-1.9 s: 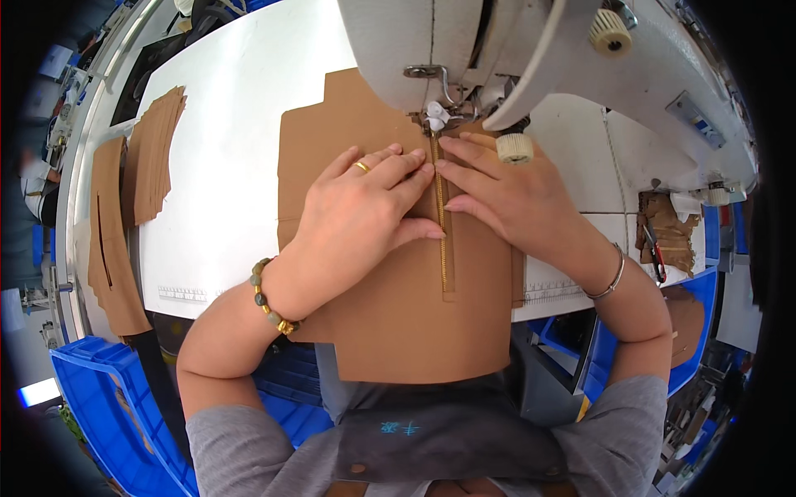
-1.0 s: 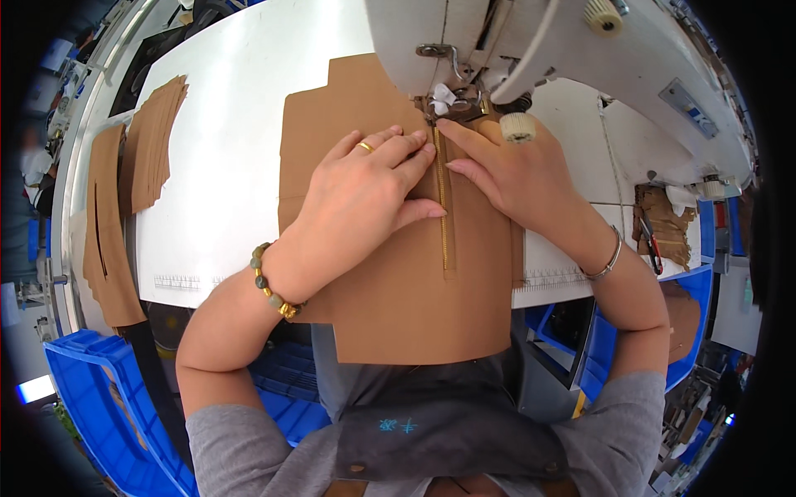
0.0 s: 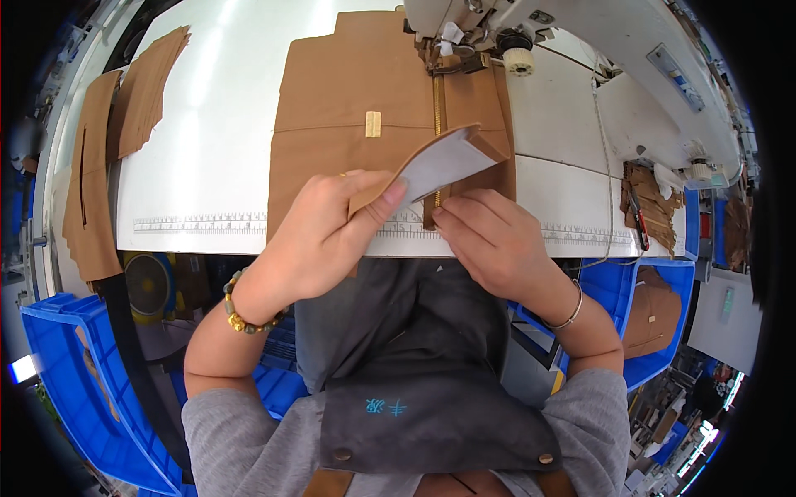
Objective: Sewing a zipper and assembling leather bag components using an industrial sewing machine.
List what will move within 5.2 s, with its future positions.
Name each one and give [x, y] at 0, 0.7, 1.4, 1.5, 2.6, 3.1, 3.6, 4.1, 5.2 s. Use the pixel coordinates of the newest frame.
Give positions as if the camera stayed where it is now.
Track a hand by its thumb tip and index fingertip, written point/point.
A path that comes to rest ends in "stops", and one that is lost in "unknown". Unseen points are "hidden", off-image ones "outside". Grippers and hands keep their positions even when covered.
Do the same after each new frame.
brown leather panel with gold zipper: [393, 139] [392, 140] [395, 149] [395, 149] [399, 150] [397, 142] [401, 120] [402, 99] [396, 88]
left hand: [400, 189]/[397, 191] [408, 221]/[418, 191] [397, 266]/[431, 223] [397, 266]/[431, 223] [401, 251]/[426, 216] [420, 243]/[425, 142] [421, 208]/[424, 109] [427, 177]/[418, 91] [420, 183]/[426, 129]
right hand: [452, 241]/[443, 214] [456, 256]/[447, 229] [450, 274]/[443, 240] [450, 273]/[443, 240] [449, 259]/[447, 234] [450, 248]/[452, 195] [444, 199]/[449, 128] [443, 170]/[446, 116] [450, 177]/[448, 135]

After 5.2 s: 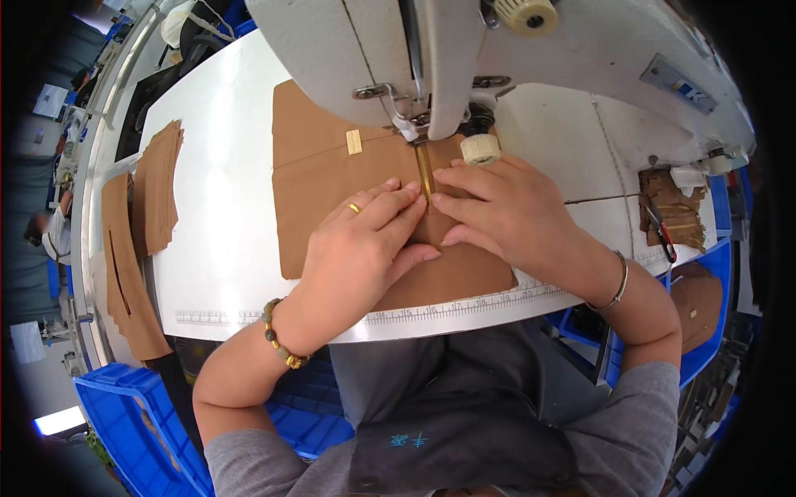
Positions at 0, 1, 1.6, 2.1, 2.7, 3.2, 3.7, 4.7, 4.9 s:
brown leather panel with gold zipper: [383, 164] [376, 145] [378, 144] [379, 146] [376, 140] [378, 143] [380, 149] [367, 129] [367, 131]
left hand: [426, 255]/[421, 200] [400, 226]/[416, 188] [402, 222]/[418, 194] [403, 238]/[423, 195] [392, 192]/[392, 172] [394, 227]/[416, 189] [436, 245]/[419, 192] [429, 214]/[415, 164] [428, 215]/[415, 164]
right hand: [454, 243]/[444, 203] [448, 193]/[458, 183] [450, 192]/[452, 186] [446, 200]/[446, 187] [452, 210]/[444, 193] [462, 221]/[459, 220] [460, 311]/[474, 285] [448, 202]/[440, 162] [449, 196]/[441, 155]

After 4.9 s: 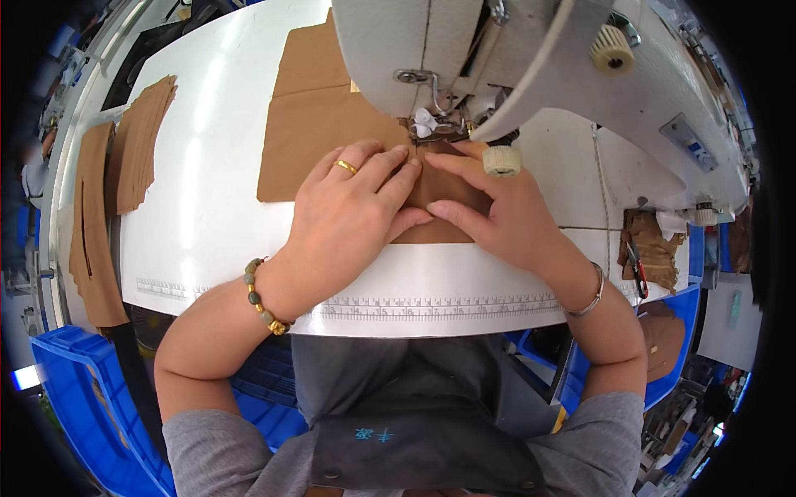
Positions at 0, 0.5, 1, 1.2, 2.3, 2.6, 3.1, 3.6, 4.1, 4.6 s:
brown leather panel with gold zipper: [371, 119] [367, 123] [365, 120] [365, 120] [361, 116] [360, 112] [382, 137] [496, 168] [493, 157] [500, 149]
left hand: [416, 216]/[413, 162] [413, 218]/[413, 161] [414, 206]/[408, 154] [415, 203]/[409, 151] [413, 199]/[409, 151] [413, 194]/[408, 148] [400, 187]/[404, 153] [386, 185]/[397, 148] [405, 196]/[404, 152] [413, 210]/[405, 157]
right hand: [442, 200]/[441, 158] [452, 200]/[446, 173] [436, 204]/[435, 164] [435, 202]/[435, 162] [434, 198]/[435, 159] [436, 195]/[438, 160] [441, 176]/[452, 140] [412, 251]/[419, 217] [644, 226]/[656, 204] [730, 210]/[727, 205]

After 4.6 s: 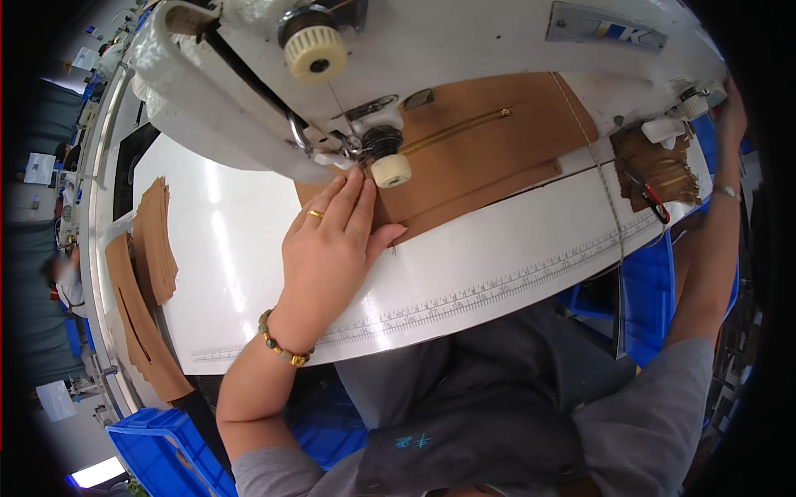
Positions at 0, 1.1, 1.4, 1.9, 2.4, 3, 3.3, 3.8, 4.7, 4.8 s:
brown leather panel with gold zipper: [450, 134] [494, 138] [479, 137] [418, 153] [413, 156] [404, 161] [407, 151] [406, 153] [402, 162] [399, 163]
left hand: [393, 225]/[366, 181] [448, 187]/[465, 137] [430, 219]/[447, 166] [405, 228]/[411, 183] [400, 224]/[411, 181] [400, 221]/[407, 185] [384, 330]/[378, 310] [347, 140]/[347, 118] [343, 140]/[344, 122] [332, 137]/[332, 120]

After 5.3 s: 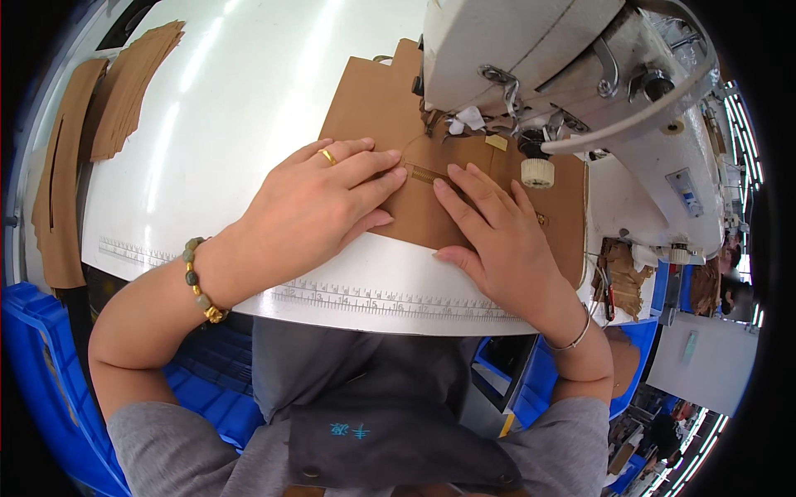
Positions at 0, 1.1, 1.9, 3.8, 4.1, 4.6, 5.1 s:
brown leather panel with gold zipper: [463, 154] [474, 155] [471, 151] [501, 162] [498, 160] [498, 157] [500, 154]
left hand: [378, 215]/[402, 171] [418, 190]/[428, 153] [421, 192]/[426, 153] [402, 187]/[407, 153] [403, 188]/[407, 153] [403, 184]/[409, 148] [404, 176]/[410, 144]
right hand: [441, 257]/[442, 186] [754, 252]/[745, 229] [713, 250]/[710, 243] [436, 183]/[443, 152] [436, 182]/[443, 153] [436, 178]/[441, 150] [431, 181]/[438, 142]

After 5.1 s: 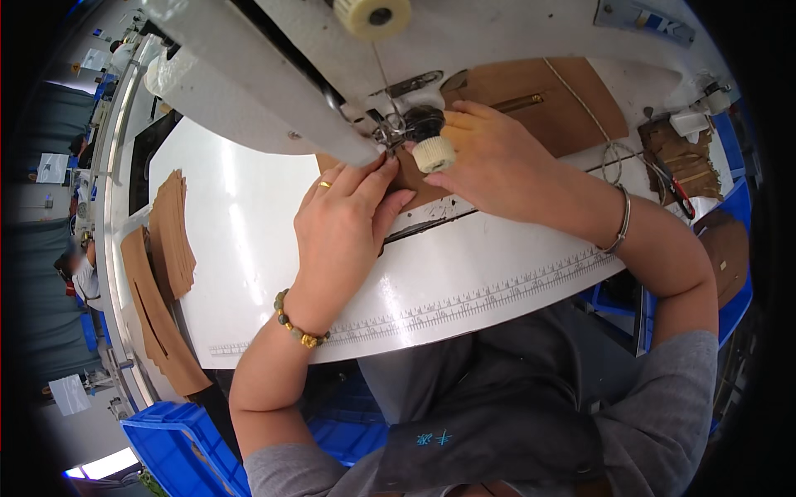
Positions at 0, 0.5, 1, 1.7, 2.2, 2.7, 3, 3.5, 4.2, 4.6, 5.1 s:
brown leather panel with gold zipper: [475, 117] [476, 113] [474, 108] [496, 187] [492, 160] [490, 148] [463, 115] [444, 125] [433, 124] [430, 129] [424, 128]
left hand: [402, 194]/[389, 165] [402, 191]/[388, 166] [400, 188]/[387, 167] [389, 197]/[378, 175] [404, 205]/[378, 165] [436, 231]/[418, 185] [367, 193]/[379, 154] [384, 193]/[392, 165] [402, 202]/[402, 162] [409, 206]/[405, 171] [412, 202]/[404, 169]
right hand: [431, 181]/[414, 145] [433, 183]/[414, 144] [434, 183]/[415, 145] [468, 266]/[469, 221] [566, 243]/[556, 178] [558, 210]/[547, 148] [544, 117]/[513, 85] [642, 91]/[629, 83] unknown

